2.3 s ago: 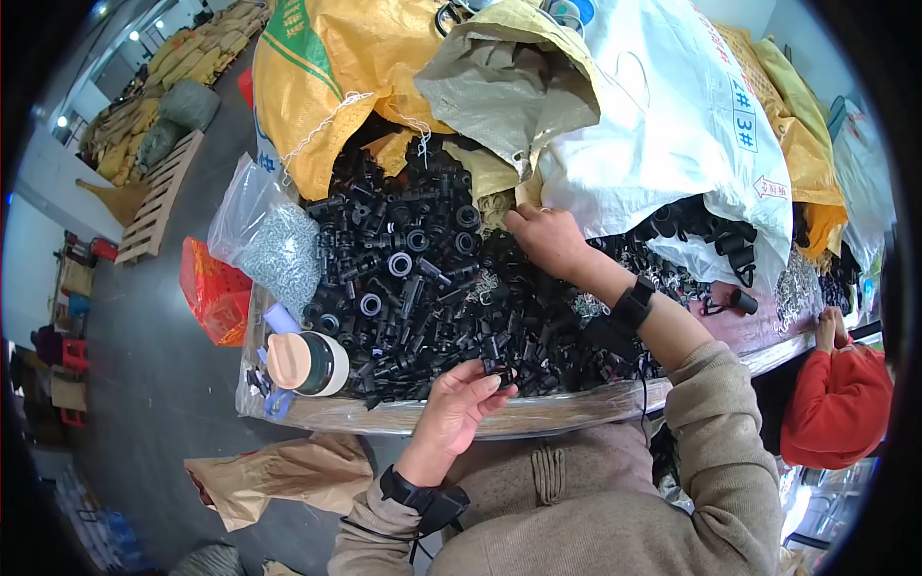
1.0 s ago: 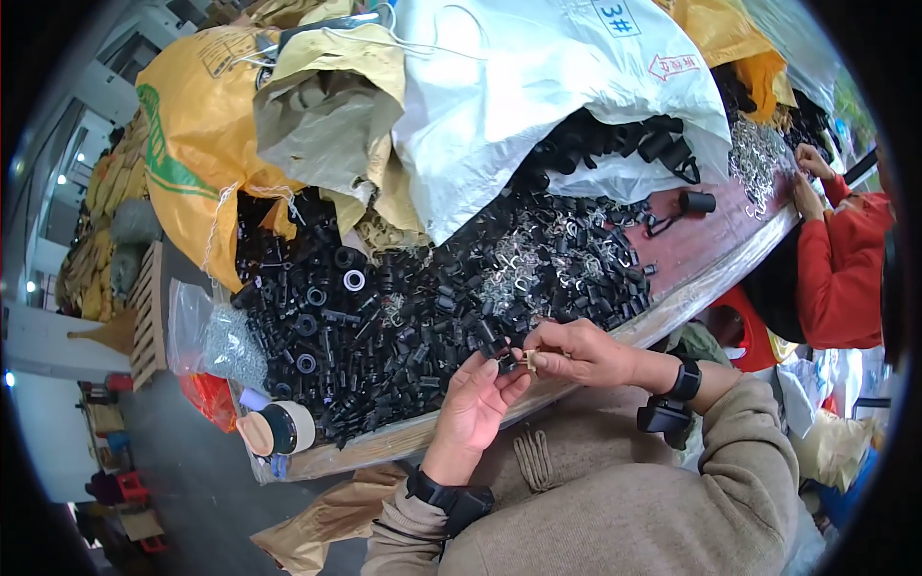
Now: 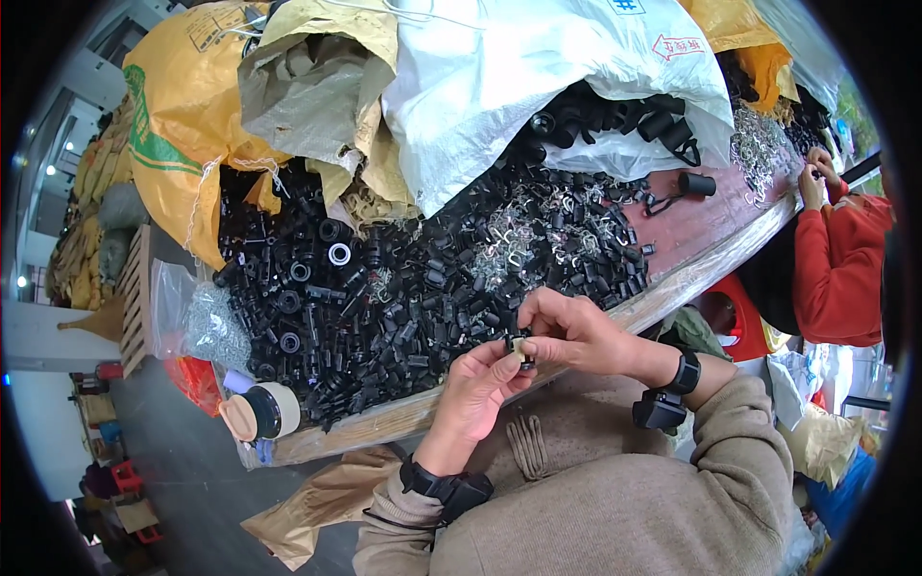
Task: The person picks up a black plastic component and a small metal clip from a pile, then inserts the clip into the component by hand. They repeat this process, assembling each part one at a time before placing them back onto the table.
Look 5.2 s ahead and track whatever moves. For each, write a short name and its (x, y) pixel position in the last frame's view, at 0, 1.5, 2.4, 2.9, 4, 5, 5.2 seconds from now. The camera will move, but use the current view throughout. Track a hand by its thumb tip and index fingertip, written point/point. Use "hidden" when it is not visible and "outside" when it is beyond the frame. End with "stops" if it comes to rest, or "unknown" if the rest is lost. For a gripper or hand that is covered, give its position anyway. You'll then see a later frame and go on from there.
black plastic core component: (519, 347) (497, 324) (548, 323) (562, 307) (558, 322) (526, 333) (525, 331)
beige plastic clip: (520, 348) (500, 330) (540, 319) (562, 312) (558, 332) hidden hidden
small black plastic button: hidden (544, 273) (557, 299) (564, 313) (554, 331) hidden hidden
black cylindrical housing with strap: (696, 184) (696, 184) (696, 184) (696, 184) (650, 253) (571, 336) (569, 334)
left hand: (513, 360)/(519, 346) (491, 336)/(499, 322) (535, 330)/(548, 313) (552, 305)/(565, 302) (543, 327)/(548, 313) (530, 335)/(531, 320) (527, 333)/(528, 318)
right hand: (527, 345)/(534, 338) (553, 279)/(546, 268) (559, 329)/(556, 304) (643, 225)/(645, 208) (696, 245)/(681, 214) (570, 346)/(561, 307) (570, 339)/(563, 307)

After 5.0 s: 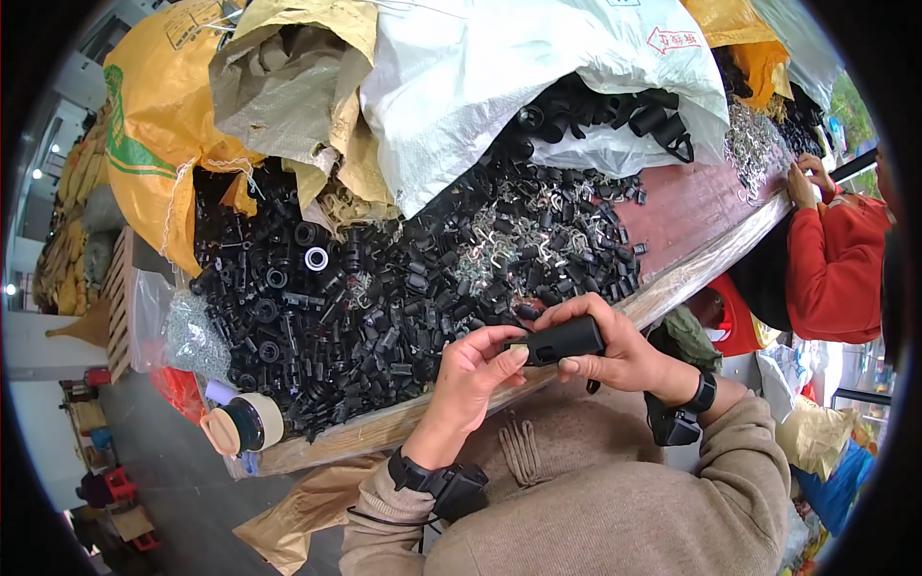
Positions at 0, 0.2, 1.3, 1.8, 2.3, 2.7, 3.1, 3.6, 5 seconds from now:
black cylindrical housing with strap: (563, 341) (561, 338) (550, 342) (551, 369) (692, 320) hidden hidden hidden hidden
small U-shaped metal clip: hidden hidden hidden hidden hidden hidden hidden (593, 238) (534, 355)
left hand: (522, 350)/(522, 331) (519, 347)/(519, 329) (544, 364)/(503, 301) (548, 370)/(499, 289) (538, 366)/(520, 313) (556, 348)/(550, 315) (533, 348)/(528, 317) (532, 349)/(529, 318) (528, 348)/(526, 345)
right hand: (567, 365)/(557, 320) (567, 357)/(558, 319) (563, 368)/(559, 327) (570, 436)/(509, 342) (698, 336)/(692, 304) (705, 326)/(708, 315) (607, 225)/(610, 221) (595, 245)/(606, 243) (545, 356)/(543, 360)

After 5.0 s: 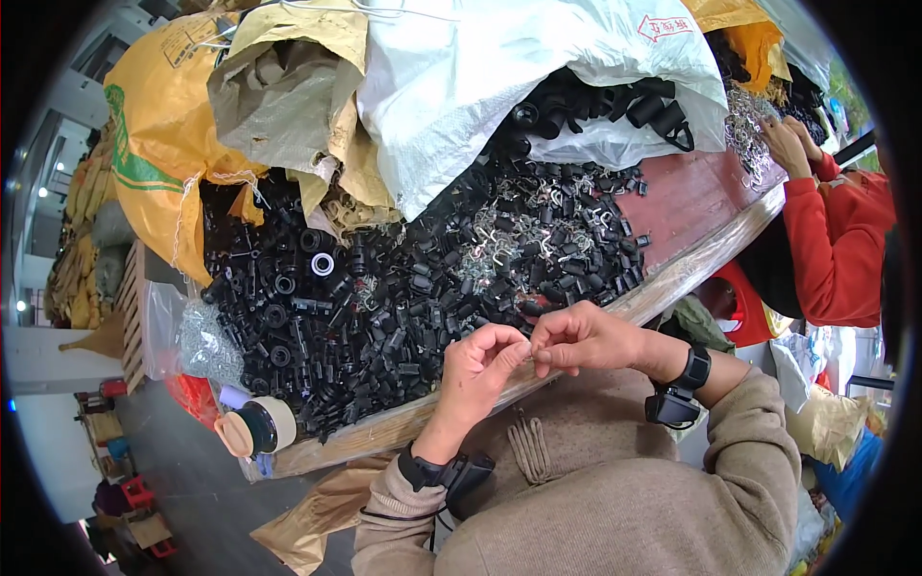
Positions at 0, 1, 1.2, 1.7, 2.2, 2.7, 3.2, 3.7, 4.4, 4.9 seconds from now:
small U-shaped metal clip: (530, 353) (608, 268) (619, 261) hidden hidden hidden hidden hidden hidden hidden
left hand: (524, 346)/(524, 343) (548, 320)/(543, 311) (543, 324)/(541, 315) (337, 311)/(321, 297) (352, 253)/(330, 224) (400, 259)/(388, 240) (373, 230)/(360, 211) (363, 225)/(349, 211) (321, 282)/(311, 272) (306, 274)/(296, 261)
right hand: (541, 354)/(540, 358) (614, 271)/(605, 282) (620, 258)/(613, 269) (591, 295)/(589, 291) (589, 294)/(589, 291) (595, 282)/(598, 282) (596, 278)/(599, 284) (583, 277)/(586, 281) (577, 292)/(580, 303) (575, 294)/(581, 293)

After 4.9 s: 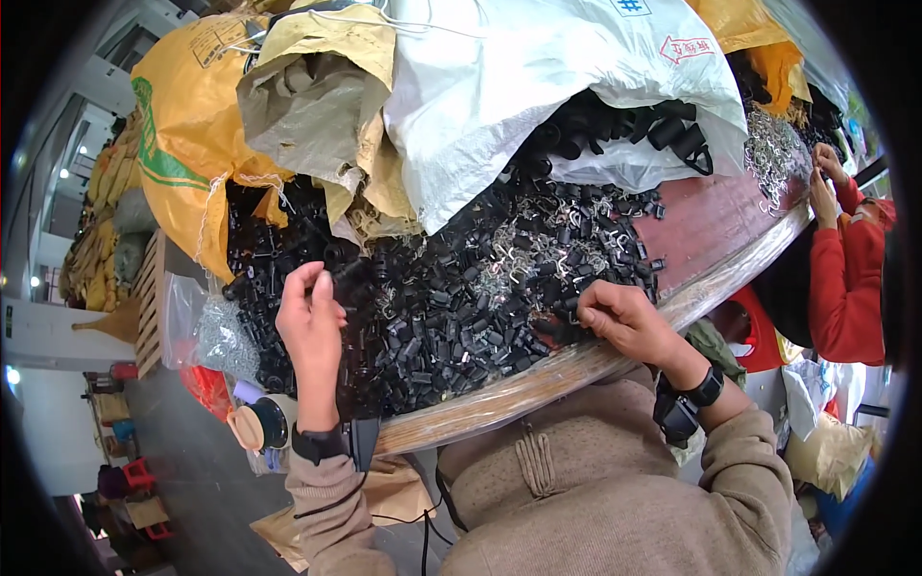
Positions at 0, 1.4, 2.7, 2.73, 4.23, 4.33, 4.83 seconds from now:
black plastic component with silver ring: hidden (465, 369) (477, 369) (479, 368) (510, 360) (511, 357) (523, 359)
small U-shaped metal clip: hidden (638, 239) (623, 256) stops
beige plastic clip: hidden (450, 394) (450, 403) (453, 402) (483, 406) (486, 403) (495, 401)
left hand: (329, 279)/(321, 265) (442, 363)/(463, 352) (445, 373)/(462, 359) (449, 373)/(466, 359) (488, 375)/(505, 362) (491, 372)/(508, 358) (503, 369)/(521, 360)
right hand: (582, 314)/(589, 313) (653, 247)/(659, 247) (543, 317)/(547, 315) (542, 321)/(546, 318) (526, 393)/(519, 375) (529, 394)/(516, 375) (532, 399)/(517, 372)

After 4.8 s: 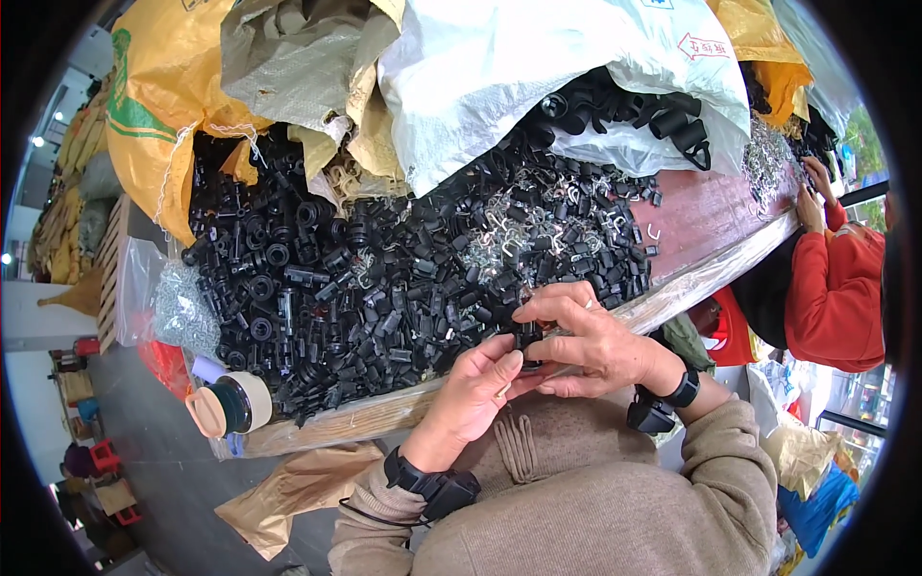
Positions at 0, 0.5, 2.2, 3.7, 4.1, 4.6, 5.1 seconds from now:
black plastic component with silver ring: (527, 340) (529, 353) (532, 335) (524, 338) (524, 338) (521, 340) (504, 336)
small U-shaped metal clip: (653, 232) (653, 232) hidden hidden hidden hidden (522, 339)
left hand: (516, 352)/(533, 342) (521, 363)/(538, 352) (518, 339)/(534, 325) (510, 343)/(526, 325) (511, 342)/(526, 324) (510, 352)/(524, 331) (495, 356)/(503, 320)
right hand: (547, 387)/(533, 356) (546, 396)/(537, 366) (664, 236)/(670, 233) (654, 225)/(658, 217) (647, 226)/(656, 220) (619, 271)/(625, 274) (534, 341)/(540, 341)

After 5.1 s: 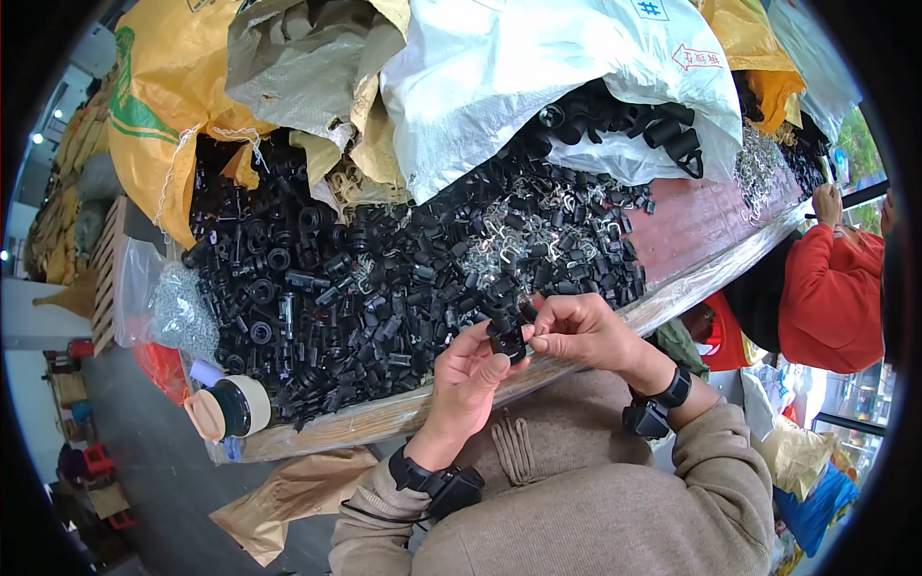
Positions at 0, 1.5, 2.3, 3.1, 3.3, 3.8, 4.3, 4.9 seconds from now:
black plastic component with silver ring: (507, 337) (460, 349) (499, 351) (494, 350) (471, 341) (459, 339) (482, 342) (477, 360)
small U-shaped metal clip: (526, 338) (493, 336) (506, 355) hidden hidden hidden hidden hidden
beige plastic clip: hidden (450, 401) (480, 396) (465, 392) (462, 392) (469, 387) (511, 339) (519, 373)
left hand: (500, 356)/(506, 322) (453, 366)/(463, 347) (489, 364)/(503, 347) (485, 369)/(499, 355) (460, 351)/(478, 337) (446, 353)/(467, 337) (471, 358)/(485, 337) (466, 379)/(478, 354)
right hand: (536, 343)/(542, 343) (504, 330)/(512, 339) (517, 351)/(517, 349) (509, 369)/(515, 353) (506, 387)/(513, 369) (481, 404)/(476, 384) (522, 338)/(512, 336) (530, 372)/(528, 365)

